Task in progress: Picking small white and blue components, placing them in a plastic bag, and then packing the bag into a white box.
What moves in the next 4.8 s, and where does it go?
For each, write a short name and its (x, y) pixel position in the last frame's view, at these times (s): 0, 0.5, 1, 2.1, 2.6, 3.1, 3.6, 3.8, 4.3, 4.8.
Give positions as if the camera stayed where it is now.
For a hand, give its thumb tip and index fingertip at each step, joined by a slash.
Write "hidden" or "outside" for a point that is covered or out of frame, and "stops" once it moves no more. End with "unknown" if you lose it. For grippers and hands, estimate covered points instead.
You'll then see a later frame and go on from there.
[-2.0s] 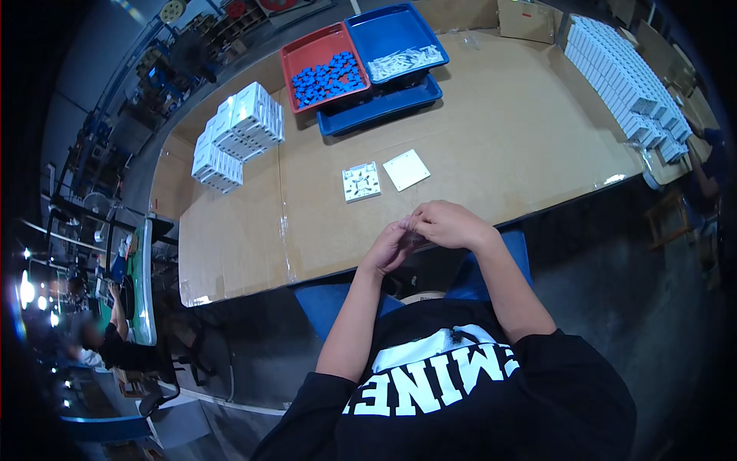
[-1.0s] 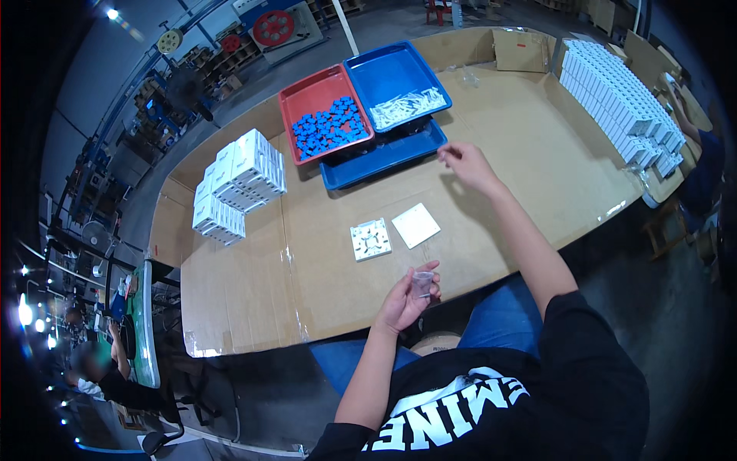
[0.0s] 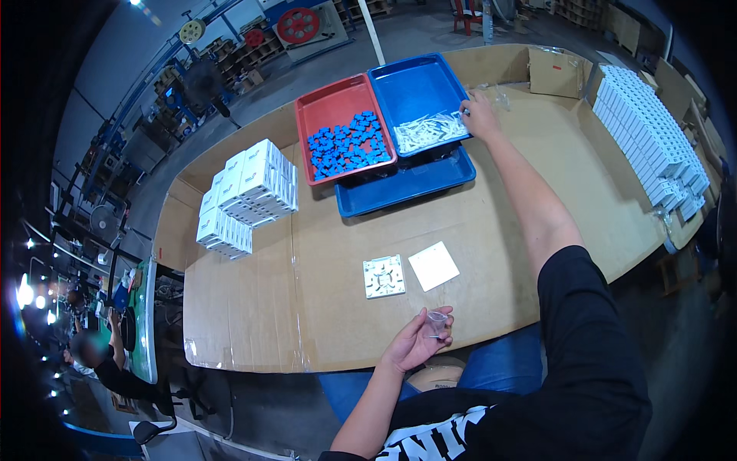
small clear plastic zip bag: (435, 325) (425, 314) (435, 324) (445, 335) (445, 338) (442, 338) (441, 331) (443, 331) (442, 323) (433, 315)
small whitish fastener: hidden (460, 129) (470, 286) (446, 331) (447, 332) (443, 336) (440, 339) (440, 338) (441, 330) (432, 326)
left hand: (423, 308)/(451, 310) (408, 306)/(434, 299) (411, 312)/(446, 303) (437, 317)/(456, 321) (436, 316)/(456, 325) (433, 316)/(456, 324) (437, 318)/(456, 317) (437, 316)/(456, 316) (436, 307)/(456, 309) (417, 301)/(448, 300)
right hand: (463, 117)/(462, 109) (460, 130)/(458, 127) (471, 289)/(470, 280) (453, 330)/(447, 328) (452, 328)/(446, 327) (447, 334)/(448, 335) (441, 323)/(444, 325) (439, 320)/(438, 320) (439, 314)/(435, 312) (445, 260)/(438, 261)

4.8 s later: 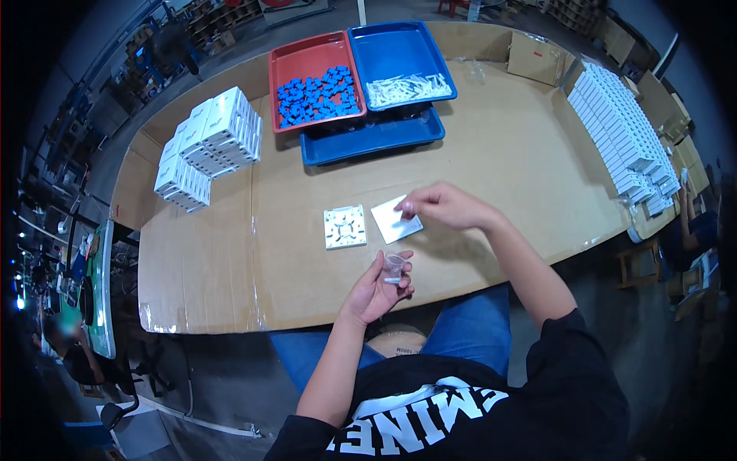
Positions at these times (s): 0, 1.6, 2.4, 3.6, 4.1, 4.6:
small whitish fastener: hidden (419, 48) (413, 247) hidden hidden hidden
right hand: (408, 210)/(400, 212) (422, 50)/(421, 52) (422, 248)/(417, 241) (395, 265)/(398, 268) (403, 273)/(408, 273) (410, 221)/(408, 221)

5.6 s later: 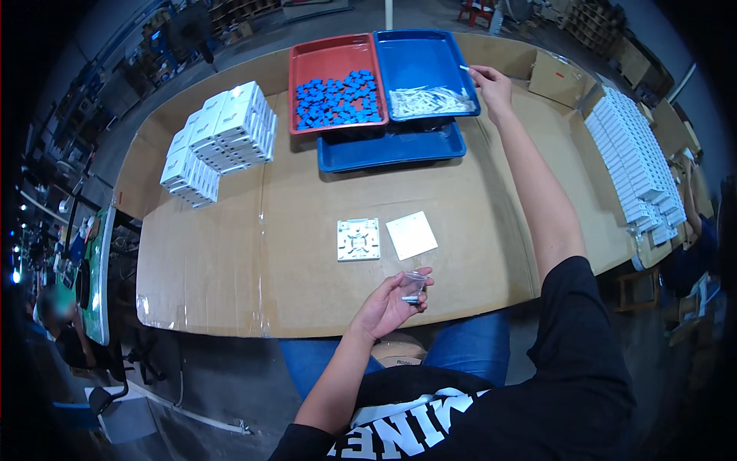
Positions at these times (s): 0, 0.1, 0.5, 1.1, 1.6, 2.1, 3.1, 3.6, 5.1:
small clear plastic zip bag: (412, 288) (407, 291) (408, 287) (409, 290) (411, 296) (408, 293) (411, 288) (421, 296) (414, 306)
short white plastic piece: (465, 68) (463, 63) (455, 206) (416, 280) (415, 289) hidden hidden hidden hidden
left hand: (397, 274)/(425, 272) (397, 277)/(423, 273) (395, 275)/(421, 270) (398, 277)/(420, 274) (402, 281)/(421, 282) (398, 278)/(419, 277) (402, 280)/(423, 271) (424, 294)/(433, 280) (393, 293)/(425, 284)
right hand: (463, 73)/(462, 72) (469, 71)/(468, 68) (464, 208)/(461, 203) (428, 278)/(423, 273) (418, 290)/(413, 287) (408, 284)/(405, 286) (411, 107)/(409, 103) (405, 101)/(407, 98) (441, 286)/(438, 278)

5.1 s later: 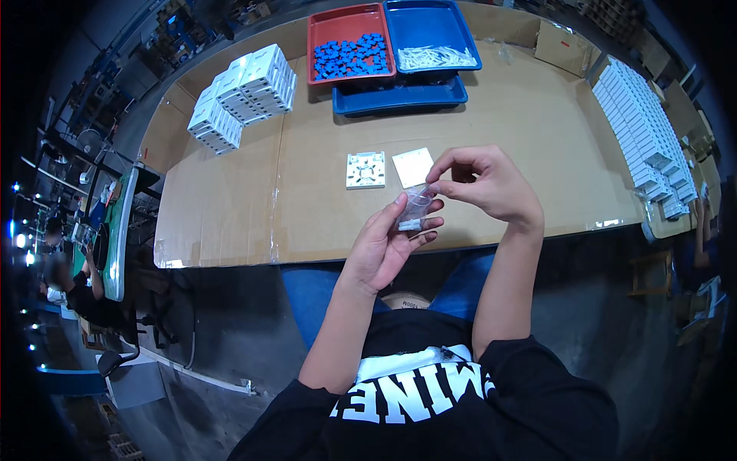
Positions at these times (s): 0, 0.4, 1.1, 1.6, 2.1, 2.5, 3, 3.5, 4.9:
small clear plastic zip bag: (415, 209) (413, 215) (412, 212) (405, 199) (398, 203) (398, 202) (398, 204) (403, 204) (403, 211)
left hand: (395, 195)/(426, 194) (401, 198)/(428, 199) (415, 209)/(431, 209) (397, 200)/(396, 194) (386, 196)/(388, 192) (383, 194)/(385, 188) (383, 199)/(384, 193) (391, 201)/(392, 194) (382, 200)/(397, 195)
right hand: (439, 185)/(436, 180) (425, 203)/(419, 197) (428, 210)/(425, 201) (410, 197)/(415, 171) (410, 196)/(411, 189) (411, 193)/(411, 186) (408, 195)/(409, 190) (410, 195)/(411, 190) (419, 200)/(418, 198)

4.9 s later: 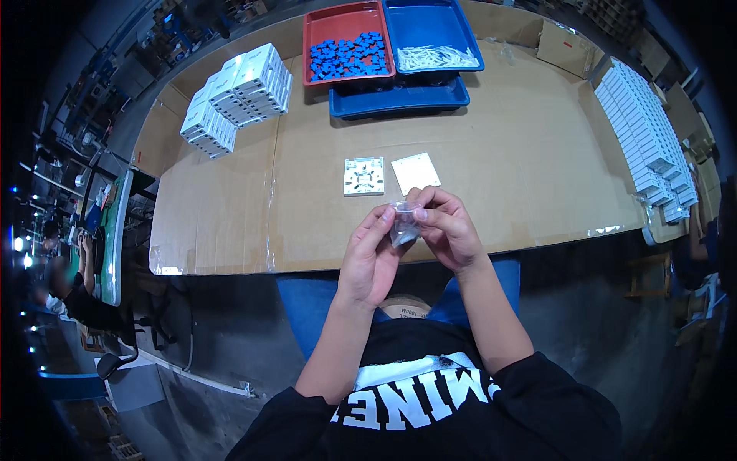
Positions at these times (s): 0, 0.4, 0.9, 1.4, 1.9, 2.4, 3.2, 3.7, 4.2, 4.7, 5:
small clear plastic zip bag: (403, 224) (401, 225) (391, 223) (392, 220) (395, 227) (401, 231) (412, 224) (394, 215) (390, 221) (391, 212) (392, 211)
left hand: (381, 213)/(396, 207) (381, 213)/(400, 205) (374, 213)/(389, 208) (377, 210)/(387, 208) (380, 213)/(395, 211) (374, 211)/(392, 224) (392, 219)/(403, 215) (381, 214)/(382, 208) (370, 213)/(364, 199) stops
right hand: (420, 213)/(418, 210) (421, 205)/(405, 205) (411, 207)/(395, 206) (406, 213)/(400, 211) (411, 212)/(405, 217) (422, 216)/(414, 218) (439, 213)/(416, 203) (413, 210)/(407, 202) (406, 214)/(403, 207) (406, 213)/(406, 210) (404, 217)/(405, 214)

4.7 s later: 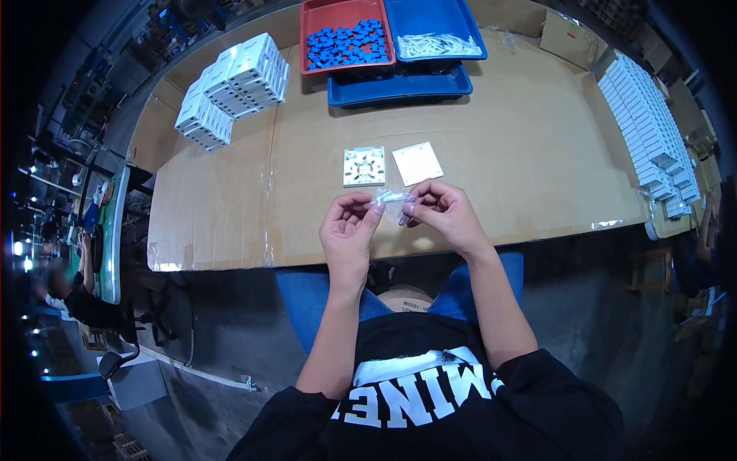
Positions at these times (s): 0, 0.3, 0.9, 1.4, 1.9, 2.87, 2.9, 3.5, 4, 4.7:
small clear plastic zip bag: (393, 204) (394, 203) (399, 204) (395, 206) (399, 215) (369, 170) stops
left hand: (380, 209)/(366, 193) (376, 206)/(366, 195) (386, 213)/(382, 190) (377, 208)/(380, 200) (389, 217)/(392, 212) (357, 179)/(355, 169) (358, 183)/(356, 171) (364, 194)/(362, 172) (364, 195)/(364, 172) (363, 195)/(347, 157)
right hand: (409, 205)/(409, 201) (406, 209)/(407, 205) (414, 198)/(409, 193) (413, 200)/(405, 194) (412, 210)/(404, 206) (382, 173)/(381, 168) (381, 174)/(381, 169) (389, 171)/(389, 169) (388, 170)/(386, 167) (357, 31)/(349, 27)

